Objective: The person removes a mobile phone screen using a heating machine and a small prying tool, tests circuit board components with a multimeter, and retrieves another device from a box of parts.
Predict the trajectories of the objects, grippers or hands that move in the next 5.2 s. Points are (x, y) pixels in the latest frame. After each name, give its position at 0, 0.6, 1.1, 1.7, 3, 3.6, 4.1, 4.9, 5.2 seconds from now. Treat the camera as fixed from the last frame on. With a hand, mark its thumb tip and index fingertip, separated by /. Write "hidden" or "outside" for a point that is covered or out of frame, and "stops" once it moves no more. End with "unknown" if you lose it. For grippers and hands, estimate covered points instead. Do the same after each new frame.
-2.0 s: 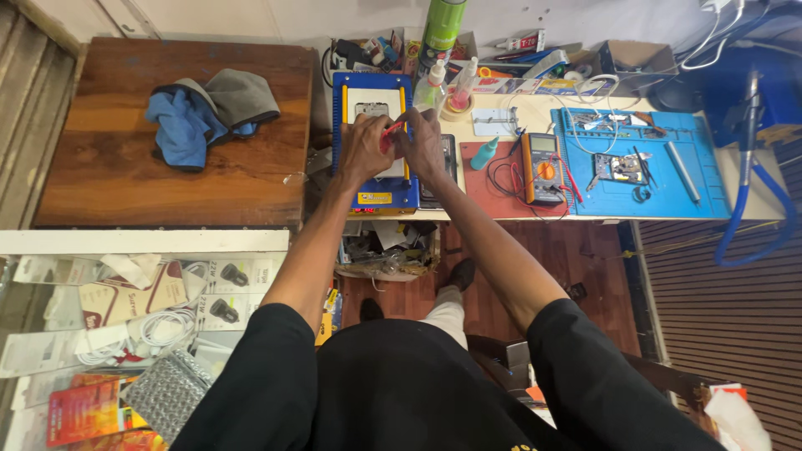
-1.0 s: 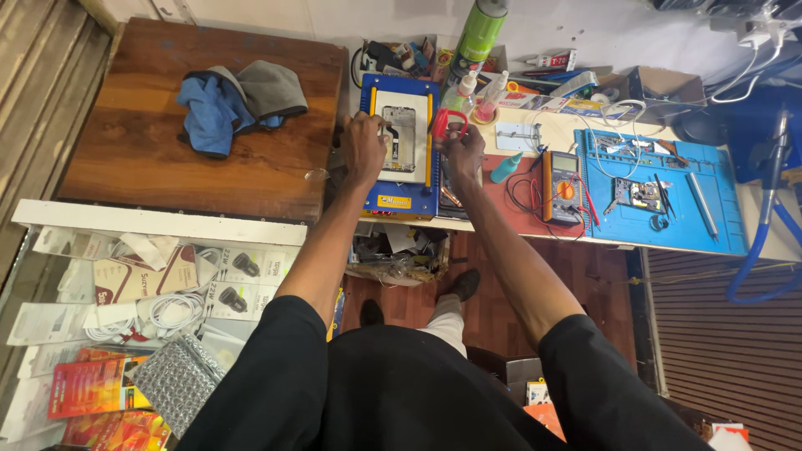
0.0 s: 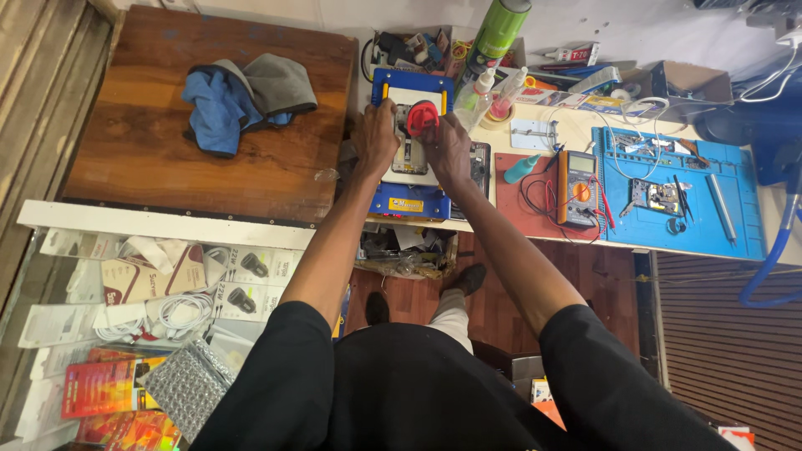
red suction cup: (422, 120) (421, 118) (424, 118) (424, 120) (424, 121) (431, 115) (436, 118) (449, 130) (450, 130)
left hand: (397, 136)/(393, 110) (399, 137)/(394, 110) (400, 139)/(397, 119) (398, 143)/(392, 116) (402, 144)/(390, 120) (418, 111)/(421, 94) (407, 123)/(415, 99) (392, 120)/(394, 114) (400, 126)/(404, 121)
right hand: (424, 131)/(429, 128) (428, 128)/(430, 125) (429, 129)/(432, 124) (430, 130)/(431, 127) (429, 130)/(431, 128) (431, 136)/(438, 130) (423, 137)/(444, 106) (435, 146)/(459, 118) (438, 143)/(461, 117)

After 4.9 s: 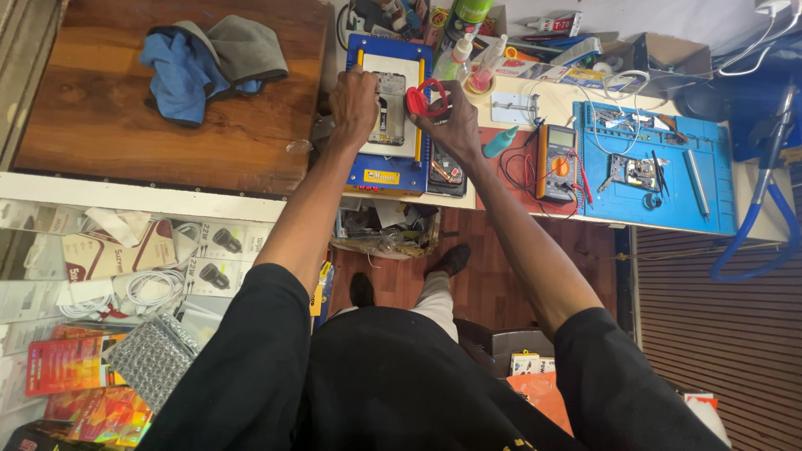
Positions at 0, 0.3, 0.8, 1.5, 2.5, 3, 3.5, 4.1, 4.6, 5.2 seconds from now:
red suction cup: (426, 100) (428, 100) (400, 99) (383, 107) (388, 101) (383, 89) (394, 103) (383, 102) (403, 90) (404, 87)
left hand: (368, 90)/(370, 83) (376, 96)/(380, 90) (382, 137)/(380, 136) (378, 115)/(380, 91) (389, 108)/(383, 83) (382, 132)/(376, 93) (378, 118)/(377, 90) (396, 84)/(388, 83) (391, 95)/(401, 67) (382, 113)/(376, 108)
right hand: (412, 117)/(436, 88) (415, 114)/(439, 87) (398, 118)/(410, 76) (381, 131)/(390, 86) (396, 97)/(400, 93) (391, 81)/(395, 74) (395, 96)/(405, 91) (395, 86)/(398, 94) (397, 103)/(409, 103) (402, 94)/(418, 95)

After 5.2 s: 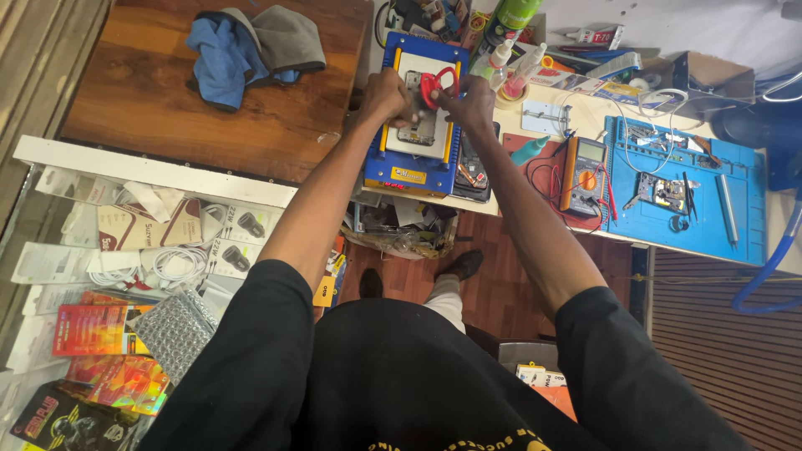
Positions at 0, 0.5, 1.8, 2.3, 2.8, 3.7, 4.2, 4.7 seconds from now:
red suction cup: (436, 88) (420, 99) (411, 103) (414, 102) stops
left hand: (411, 112)/(405, 106) (411, 138)/(387, 109) (401, 128)/(413, 90) (406, 107)/(411, 85) (405, 119)/(408, 88) (401, 120)/(412, 81) (396, 98)/(407, 83) (396, 99)/(403, 78)
right hand: (433, 95)/(449, 97) (424, 106)/(439, 98) (425, 109)/(427, 97) (417, 128)/(426, 99) (411, 116)/(415, 88) (421, 89)/(431, 76) (411, 93)/(421, 81) (415, 102)/(427, 83)

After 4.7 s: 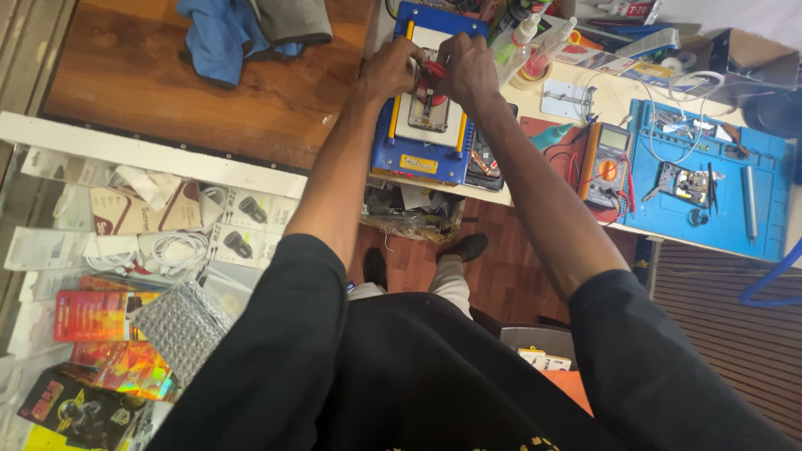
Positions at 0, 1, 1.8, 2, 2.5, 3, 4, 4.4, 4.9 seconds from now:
red suction cup: (431, 83) (436, 78) (384, 37) (302, 79) (262, 116) (220, 113) (238, 211) (233, 213) (230, 211)
small thin prying tool: hidden (410, 66) (319, 8) (221, 47) (227, 89) (173, 60) (148, 121) (173, 142) hidden
left hand: (411, 84)/(419, 61) (418, 75)/(423, 63) outside/(336, 11) (220, 32)/(234, 41) (232, 82)/(236, 91) (164, 43)/(197, 62) (153, 112)/(165, 116) (180, 136)/(182, 137) (190, 170)/(196, 184)
right hand: (431, 87)/(444, 68) (441, 75)/(449, 71) (384, 42)/(405, 23) (307, 77)/(312, 52) (262, 112)/(269, 97) (222, 119)/(227, 101) (242, 209)/(231, 191) (266, 227)/(215, 202) (254, 220)/(213, 193)

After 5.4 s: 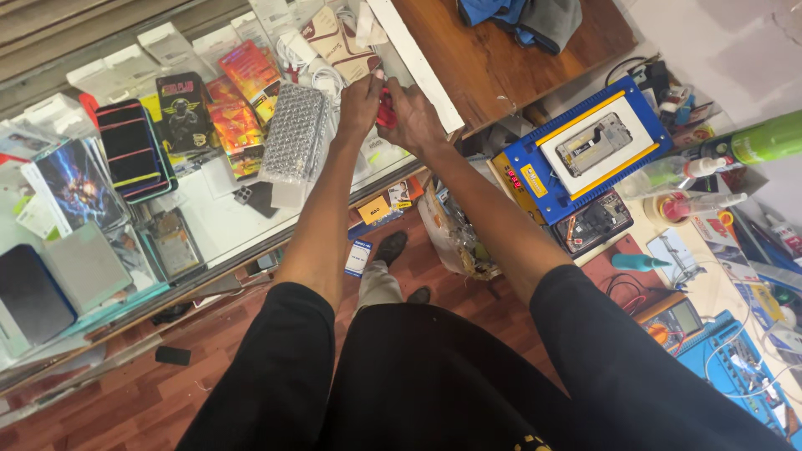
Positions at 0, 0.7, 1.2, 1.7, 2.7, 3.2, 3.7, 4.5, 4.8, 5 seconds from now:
red suction cup: (385, 109) (510, 101) (646, 147) (650, 194) (767, 383) outside outside hidden hidden hidden
small thin prying tool: hidden hidden hidden hidden hidden hidden hidden outside (730, 163) (654, 127)
left hand: (380, 72)/(379, 87) (505, 81)/(507, 91) (604, 124)/(604, 127) (603, 164)/(611, 149) (748, 374)/(758, 364) outside outside outside (747, 175)/(736, 177) (662, 131)/(669, 128)
right hand: (383, 133)/(391, 80) (495, 112)/(525, 84) (625, 143)/(669, 137) (627, 189)/(678, 184) (800, 398)/outside outside outside outside (773, 213)/(770, 221) (665, 181)/(674, 176)

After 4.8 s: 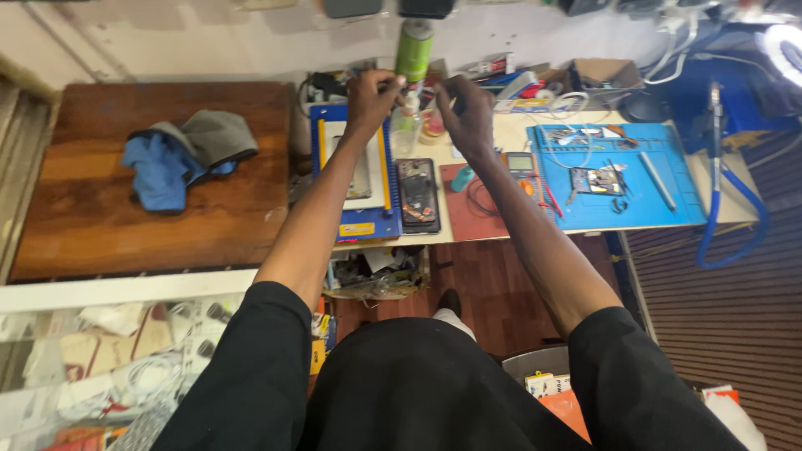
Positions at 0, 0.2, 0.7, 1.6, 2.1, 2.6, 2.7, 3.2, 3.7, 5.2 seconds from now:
small thin prying tool: (387, 85) (332, 113) hidden hidden hidden hidden hidden hidden hidden hidden
left hand: (402, 81)/(401, 86) (338, 109)/(338, 103) (340, 150)/(340, 128) (346, 142)/(349, 139) (335, 153)/(345, 132) (333, 159)/(344, 133) (334, 158)/(344, 134) (330, 162)/(341, 132) (332, 160)/(345, 133) (327, 164)/(334, 142)
right hand: (437, 90)/(443, 94) (380, 135)/(379, 127) (349, 163)/(347, 150) (355, 156)/(349, 143) (358, 156)/(351, 144) (356, 155)/(350, 142) (356, 157)/(350, 143) (355, 162)/(349, 143) (350, 166)/(351, 144) (357, 157)/(349, 144)

